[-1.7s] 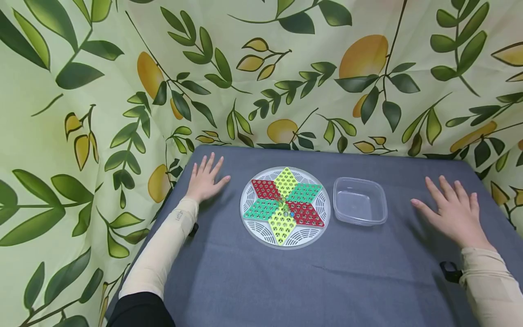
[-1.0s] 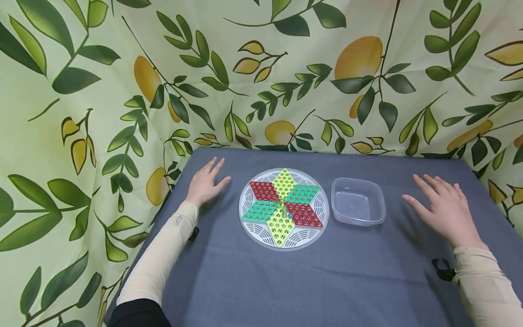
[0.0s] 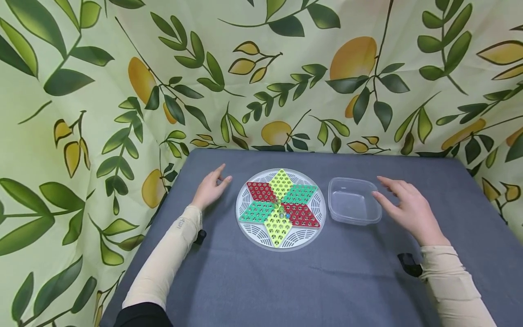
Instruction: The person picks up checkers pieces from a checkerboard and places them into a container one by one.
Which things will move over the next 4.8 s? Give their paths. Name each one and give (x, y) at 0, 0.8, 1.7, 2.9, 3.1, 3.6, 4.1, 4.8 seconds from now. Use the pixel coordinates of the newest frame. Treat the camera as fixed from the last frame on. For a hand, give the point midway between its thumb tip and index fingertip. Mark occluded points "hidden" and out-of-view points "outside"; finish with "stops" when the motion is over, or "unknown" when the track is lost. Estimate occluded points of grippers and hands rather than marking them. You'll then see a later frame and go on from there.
blue marble: (288, 216) (288, 216) (288, 216) (288, 216) (287, 216) (288, 216) (290, 213) (298, 204)
left hand: (229, 170) (235, 179) (246, 184) stops
right hand: (381, 187) (343, 188) (307, 204) (290, 218) (290, 218) (290, 219) (292, 216) (300, 205)

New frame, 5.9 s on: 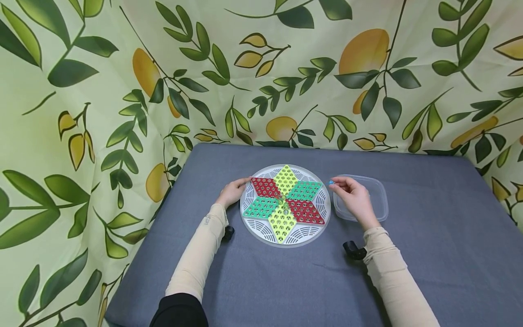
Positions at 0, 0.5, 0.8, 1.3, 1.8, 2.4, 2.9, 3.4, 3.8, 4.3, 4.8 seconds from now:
blue marble: (331, 183) (337, 184) (340, 184) (342, 184) (342, 186) stops
right hand: (334, 183) (340, 184) (344, 185) (347, 186) (348, 187) (348, 188) (349, 186) (343, 180) (335, 181) (313, 194) (292, 209)

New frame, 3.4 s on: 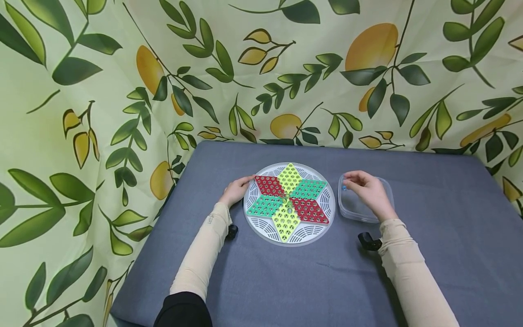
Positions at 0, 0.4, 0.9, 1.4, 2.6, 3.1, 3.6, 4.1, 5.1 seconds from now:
clear glass marble: (290, 210) (290, 210) (290, 210) (290, 210) (290, 209) (293, 207) (307, 193) (324, 183) (345, 183)
right hand: (348, 179) (340, 180) (317, 193) (296, 208) (293, 213) (298, 208) (310, 194) (329, 184) (348, 182)

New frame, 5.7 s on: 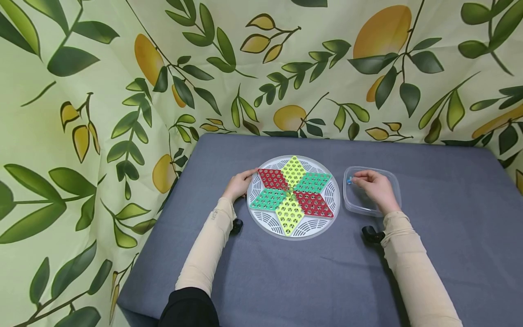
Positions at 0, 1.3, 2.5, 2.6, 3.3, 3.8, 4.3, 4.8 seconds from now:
clear glass marble: (351, 178) hidden (383, 200) stops
right hand: (359, 177) (357, 173) (308, 188) (305, 190) (297, 198) stops

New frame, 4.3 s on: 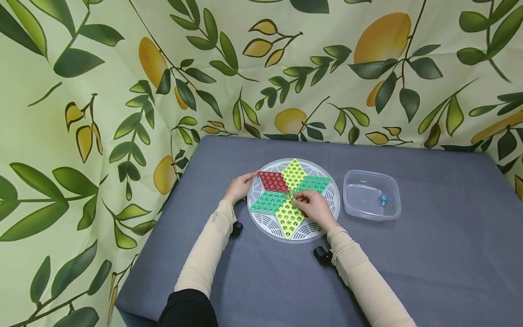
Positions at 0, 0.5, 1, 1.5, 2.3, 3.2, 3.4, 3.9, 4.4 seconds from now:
green marble: (293, 200) (294, 198) (296, 195) (315, 184) (340, 178) (350, 180) stops
right hand: (296, 202) (297, 201) (301, 195) (318, 186) (344, 179) (355, 180) stops

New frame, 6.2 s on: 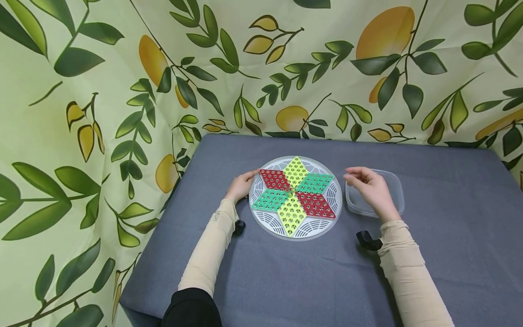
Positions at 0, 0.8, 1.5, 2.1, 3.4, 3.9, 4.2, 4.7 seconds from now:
right hand: (350, 174) (317, 179) (299, 186) (297, 189) (297, 190) (299, 188) (300, 188) (304, 185)

